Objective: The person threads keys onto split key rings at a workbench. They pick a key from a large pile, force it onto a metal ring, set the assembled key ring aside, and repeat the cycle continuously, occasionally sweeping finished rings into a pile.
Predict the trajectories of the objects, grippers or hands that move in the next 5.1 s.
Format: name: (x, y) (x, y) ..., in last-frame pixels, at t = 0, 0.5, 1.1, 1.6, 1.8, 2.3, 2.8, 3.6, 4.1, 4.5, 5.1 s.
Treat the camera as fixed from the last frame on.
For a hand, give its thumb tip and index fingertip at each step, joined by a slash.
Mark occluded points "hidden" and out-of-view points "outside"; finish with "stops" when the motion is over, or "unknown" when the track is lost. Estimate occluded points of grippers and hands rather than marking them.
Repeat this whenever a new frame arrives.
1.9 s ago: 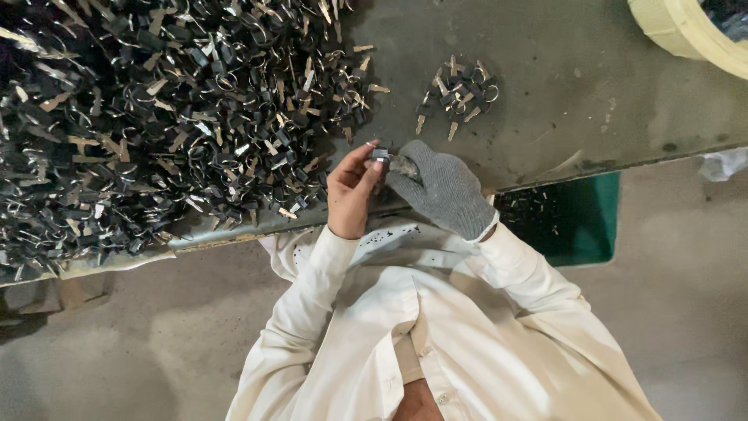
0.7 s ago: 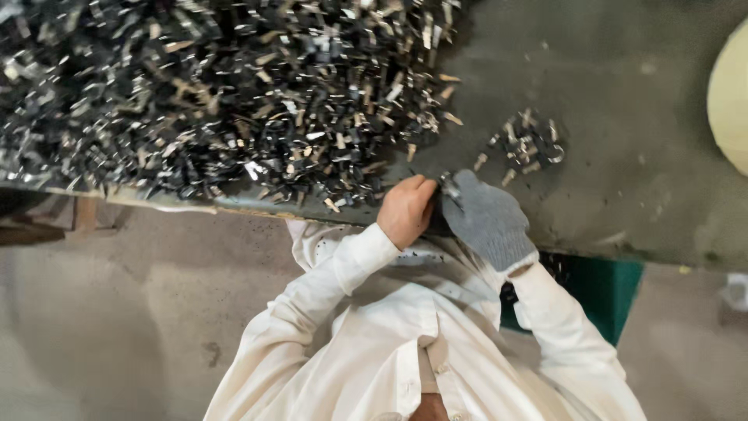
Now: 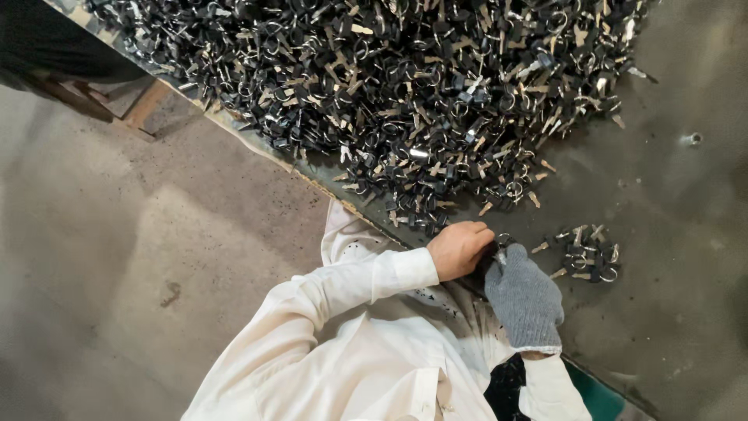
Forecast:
small blade tool with wrapped handle: (500, 257) (506, 261) (504, 255) (498, 261) (500, 265) (517, 269) (512, 263) (514, 264) (525, 271) (510, 258) (502, 257)
pair of black-headed keys on a ring: (500, 242) (502, 246) (506, 241) (508, 237) (506, 237) (518, 252) (504, 242) (505, 248) (520, 254) (497, 247) (501, 241)
left hand: (483, 250)/(487, 241) (476, 254)/(486, 247) (476, 254)/(485, 247) (480, 256)/(501, 240) (485, 258)/(508, 242) (510, 256)/(530, 246) (481, 257)/(487, 250) (486, 253)/(508, 234) (519, 263)/(532, 252) (485, 256)/(490, 247) (481, 250)/(489, 242)

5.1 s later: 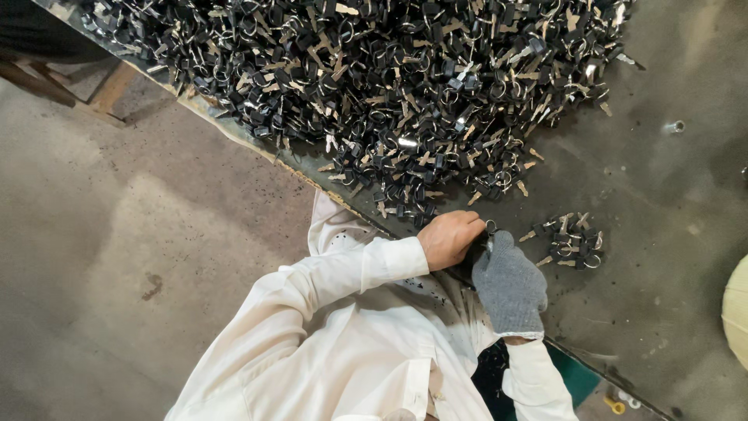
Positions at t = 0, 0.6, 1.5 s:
small blade tool with wrapped handle: (490, 246) (497, 249) (517, 261)
pair of black-headed keys on a ring: (489, 229) (493, 234) (514, 243)
left hand: (469, 239)/(477, 231) (459, 244)/(479, 231) (507, 247)/(524, 241)
right hand: (483, 250)/(498, 249) (490, 255)/(499, 249) (500, 257)/(519, 254)

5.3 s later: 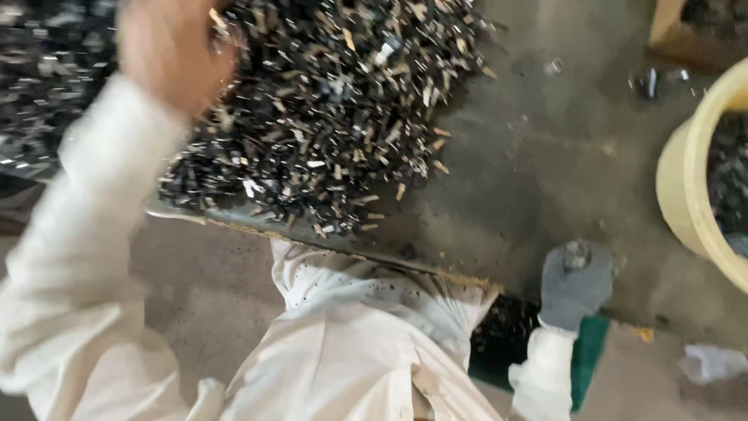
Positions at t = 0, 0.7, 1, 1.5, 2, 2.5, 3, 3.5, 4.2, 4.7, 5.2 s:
small blade tool with wrapped handle: (575, 255) (571, 259) (572, 258) (459, 238) (479, 222) (453, 237) (448, 242) (451, 239) (443, 241) (440, 241) (445, 247)
pair of black-headed keys on a ring: hidden hidden hidden (425, 228) (448, 216) (441, 214) (442, 217) (438, 222) stops
left hand: (236, 37)/outside (374, 192)/(382, 181) (383, 183)/(388, 163) (436, 237)/(431, 226) (440, 232)/(435, 228) (431, 233)/(431, 225) (422, 239)/(429, 230) (419, 239)/(426, 228) (422, 236)/(428, 218) (427, 230)/(440, 209) (432, 238)/(438, 214)
right hand: (564, 250)/(580, 249) (561, 251)/(575, 250) (559, 250)/(576, 249) (438, 244)/(459, 222) (464, 228)/(485, 215) (445, 241)/(459, 236) (454, 252)/(462, 242) (442, 244)/(458, 241) (435, 246)/(449, 239) (433, 248)/(448, 242) (434, 252)/(451, 242)

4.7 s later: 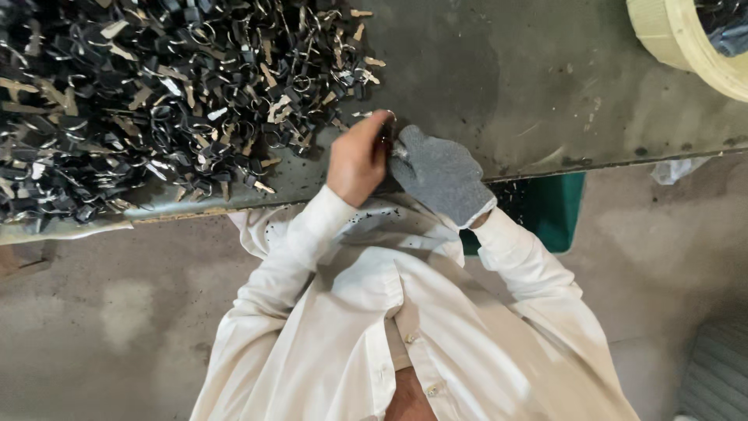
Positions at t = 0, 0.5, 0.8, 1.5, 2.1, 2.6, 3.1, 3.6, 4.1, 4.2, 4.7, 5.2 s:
small blade tool with wrapped handle: (399, 150) (406, 155) (426, 140) (402, 145) (400, 144) (395, 145) (400, 145) (406, 152) (404, 156) (405, 154) (433, 117) (436, 133)
pair of black-headed keys on a ring: (387, 126) (388, 131) (399, 135) (392, 127) (385, 125) (388, 126) (389, 132) (390, 132) (388, 137) (394, 137) (436, 96) (469, 99)
pair of black-headed keys on a ring: hidden hidden hidden hidden hidden hidden hidden hidden hidden hidden (363, 95) (370, 111)
left hand: (381, 142)/(387, 114) (388, 150)/(386, 120) (386, 157)/(396, 134) (377, 153)/(379, 137) (377, 147)/(377, 135) (373, 149)/(377, 135) (376, 153)/(381, 132) (383, 142)/(391, 123) (384, 150)/(386, 126) (390, 151)/(393, 126) (366, 127)/(365, 101) (361, 120)/(360, 100)
right hand: (394, 160)/(408, 147) (395, 165)/(410, 147) (409, 162)/(418, 124) (397, 151)/(411, 139) (393, 153)/(412, 144) (400, 157)/(413, 144) (401, 157)/(414, 142) (397, 163)/(409, 142) (394, 164)/(409, 144) (396, 163)/(407, 143) (423, 133)/(440, 107) (419, 140)/(437, 114)

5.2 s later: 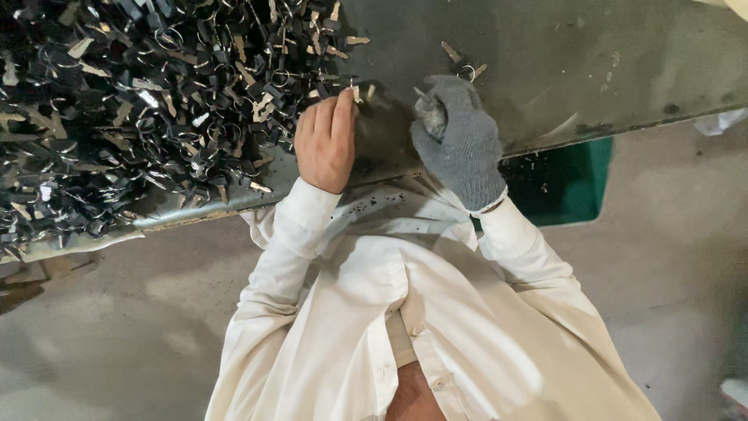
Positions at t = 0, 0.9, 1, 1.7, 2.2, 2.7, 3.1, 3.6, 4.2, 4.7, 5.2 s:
small blade tool with wrapped handle: (431, 113) (399, 125) (393, 125) (391, 133) (389, 143) (387, 136) (422, 133) (413, 128) (406, 124) (402, 140) (419, 113)
pair of black-headed keys on a ring: (360, 97) (384, 107) (382, 109) (382, 111) (382, 109) (382, 109) (391, 118) (396, 112) (394, 110) (393, 109) (427, 92)
pair of black-headed keys on a ring: hidden (354, 85) (354, 85) (354, 85) (354, 85) (354, 85) (354, 85) (354, 85) (354, 85) (354, 85) (338, 84)
left hand: (352, 107)/(347, 87) (369, 135)/(368, 114) (369, 133)/(368, 117) (369, 134)/(365, 126) (369, 134)/(366, 108) (368, 135)/(374, 115) (379, 135)/(393, 112) (379, 139)/(381, 120) (379, 135)/(376, 111) (384, 136)/(385, 115) (363, 113)/(358, 86)
right hand: (415, 122)/(430, 93) (392, 137)/(407, 120) (392, 136)/(404, 118) (390, 140)/(403, 125) (389, 150)/(407, 134) (386, 148)/(392, 125) (406, 148)/(420, 121) (404, 139)/(422, 124) (401, 138)/(418, 123) (399, 146)/(413, 131) (410, 125)/(426, 97)

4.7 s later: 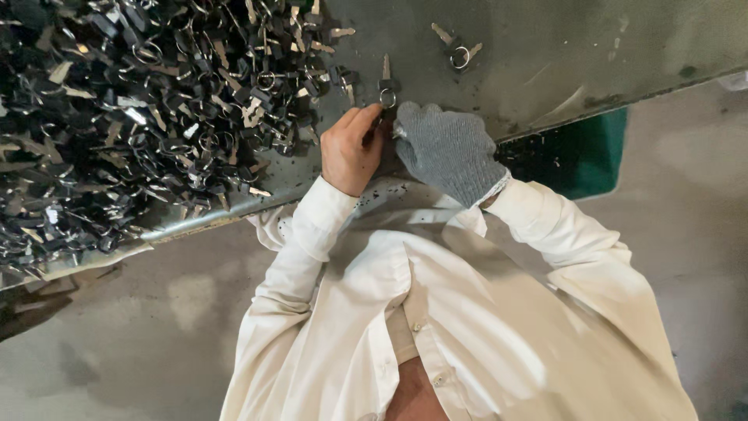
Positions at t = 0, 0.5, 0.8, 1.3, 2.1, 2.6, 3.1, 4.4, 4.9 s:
small blade tool with wrapped handle: (399, 131) (413, 102) (400, 108) (388, 119) (381, 120) (383, 123) (390, 135) (388, 118) (379, 121)
pair of black-headed keys on a ring: (387, 99) (420, 79) (456, 68) stops
pair of black-headed keys on a ring: (344, 78) (326, 81) (374, 119) (372, 104) (357, 106) (361, 99) (370, 120) (370, 107) (363, 107)
left hand: (380, 129)/(380, 107) (356, 106)/(348, 79) (375, 133)/(375, 107) (361, 133)/(355, 114) (361, 128)/(355, 117) (357, 127)/(360, 100) (370, 137)/(372, 107) (367, 123)/(359, 116) (358, 135)/(356, 120)
right hand: (397, 138)/(409, 121) (405, 116)/(419, 85) (387, 130)/(397, 85) (382, 129)/(397, 116) (384, 134)/(398, 115) (388, 133)/(399, 118) (382, 152)/(393, 131) (386, 129)/(398, 108) (379, 129)/(392, 117)

